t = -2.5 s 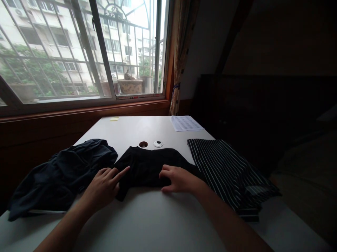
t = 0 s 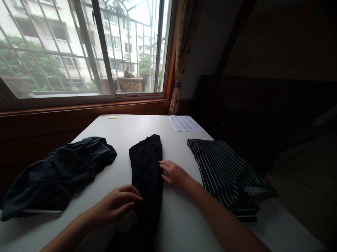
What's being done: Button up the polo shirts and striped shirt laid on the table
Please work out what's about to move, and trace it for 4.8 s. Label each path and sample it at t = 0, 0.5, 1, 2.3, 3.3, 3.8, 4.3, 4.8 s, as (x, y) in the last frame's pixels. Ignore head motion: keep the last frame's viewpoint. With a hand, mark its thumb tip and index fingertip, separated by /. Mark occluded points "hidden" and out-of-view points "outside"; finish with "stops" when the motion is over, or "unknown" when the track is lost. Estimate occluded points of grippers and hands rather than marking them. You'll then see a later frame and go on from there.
black polo shirt: (147, 193) (130, 197) (134, 205) (137, 207) (128, 197) (132, 200) (133, 203) (134, 204)
left hand: (134, 206)/(144, 204) (117, 177)/(121, 167) (131, 191)/(139, 177) (125, 181)/(127, 182) (81, 163)/(81, 161) (127, 188)/(132, 187) (125, 187)/(133, 178) (131, 190)/(136, 184)
right hand: (162, 176)/(157, 167) (149, 204)/(149, 200) (152, 181)/(147, 175) (151, 180)/(150, 179) (181, 157)/(179, 158) (151, 207)/(152, 199) (163, 183)/(168, 184) (155, 183)/(155, 183)

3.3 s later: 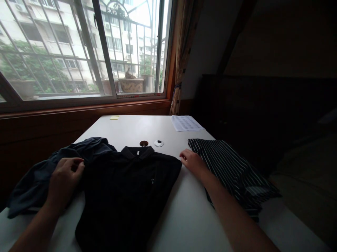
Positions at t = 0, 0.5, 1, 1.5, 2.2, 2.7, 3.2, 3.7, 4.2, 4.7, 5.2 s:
black polo shirt: (129, 196) (133, 199) (134, 202) (135, 203) (135, 204) (132, 204) (132, 199) (134, 196) stops
left hand: (84, 163)/(83, 161) (128, 187)/(133, 186) (126, 186)/(134, 177) (132, 189)/(138, 184) (140, 187)/(137, 185) (137, 185)/(135, 186) (135, 181)/(136, 182) (137, 180)/(135, 181) (136, 179)/(134, 180) (137, 185)/(136, 175) (136, 182)/(133, 174)
right hand: (182, 156)/(180, 158) (151, 206)/(152, 199) (164, 182)/(169, 183) (156, 182)/(156, 182) (152, 192)/(149, 188) (144, 185)/(145, 184) (138, 187)/(139, 182) (141, 186)/(143, 184) stops

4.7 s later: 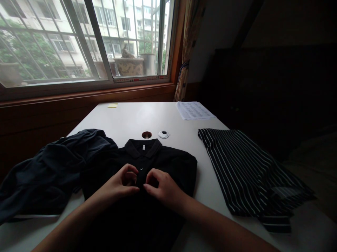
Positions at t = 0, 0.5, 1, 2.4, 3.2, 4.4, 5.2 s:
left hand: (140, 189)/(138, 175) (138, 184)/(135, 174) (137, 181)/(133, 176) (136, 185)/(137, 181) (138, 186)/(140, 186) (137, 184)/(139, 184) (130, 180)/(135, 181)
right hand: (146, 187)/(148, 185) (146, 187)/(148, 185) (145, 189)/(146, 186) (148, 189)/(145, 186) (147, 184)/(140, 181) (149, 181)/(144, 181) (153, 178)/(149, 176)

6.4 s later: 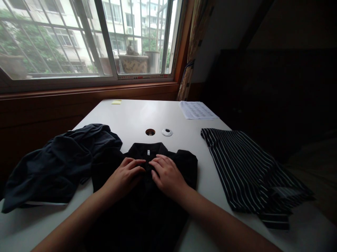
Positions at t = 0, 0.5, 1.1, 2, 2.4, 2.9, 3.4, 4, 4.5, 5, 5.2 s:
black polo shirt: (144, 200) (145, 200) (146, 202) (145, 209) (143, 207) stops
left hand: (140, 176)/(146, 173) (142, 179)/(148, 177) (145, 179)/(150, 170) (145, 180)/(145, 179) (136, 168)/(133, 169) (137, 167)/(137, 165) (137, 166)/(136, 164) (134, 165)/(135, 160) (148, 176)/(151, 174) (149, 177)/(150, 178) (150, 178)/(151, 179)
right hand: (153, 171)/(148, 163) (155, 172)/(154, 170) (158, 171)/(155, 173) (160, 178)/(153, 181) (160, 176)/(155, 179) (160, 175)/(157, 172) (162, 172)/(156, 172) (166, 163)/(163, 161) (164, 171)/(159, 169) (160, 171)/(154, 162) (157, 176)/(151, 167)

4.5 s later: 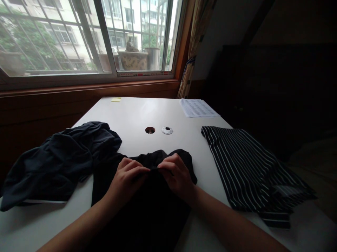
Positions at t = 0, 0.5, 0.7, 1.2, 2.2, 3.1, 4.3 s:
left hand: (147, 175)/(150, 172) (148, 176)/(149, 177) (149, 176)/(150, 177) (145, 176)/(150, 172) (144, 173)/(144, 174) (147, 181)/(149, 181) (145, 182)/(152, 181)
right hand: (163, 170)/(159, 167) (160, 169)/(153, 161) (156, 175)/(150, 165) (163, 169)/(154, 168) (156, 176)/(152, 176) (155, 178)/(152, 178) (157, 174)/(153, 177)

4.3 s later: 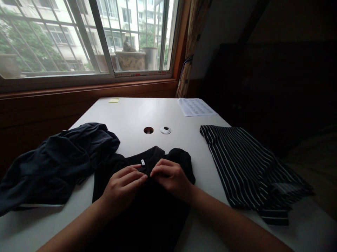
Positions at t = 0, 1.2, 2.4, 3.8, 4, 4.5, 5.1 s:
left hand: (143, 183)/(151, 181) (143, 182)/(146, 184) (141, 180)/(143, 180) (125, 163)/(125, 163) (124, 165)/(131, 167) (132, 162)/(137, 157) (119, 166)/(119, 164)
right hand: (155, 175)/(151, 178) (155, 178)/(149, 176) (153, 178)/(149, 176) (165, 165)/(165, 163) (167, 163)/(164, 160) (178, 161)/(171, 138) (179, 158)/(173, 139)

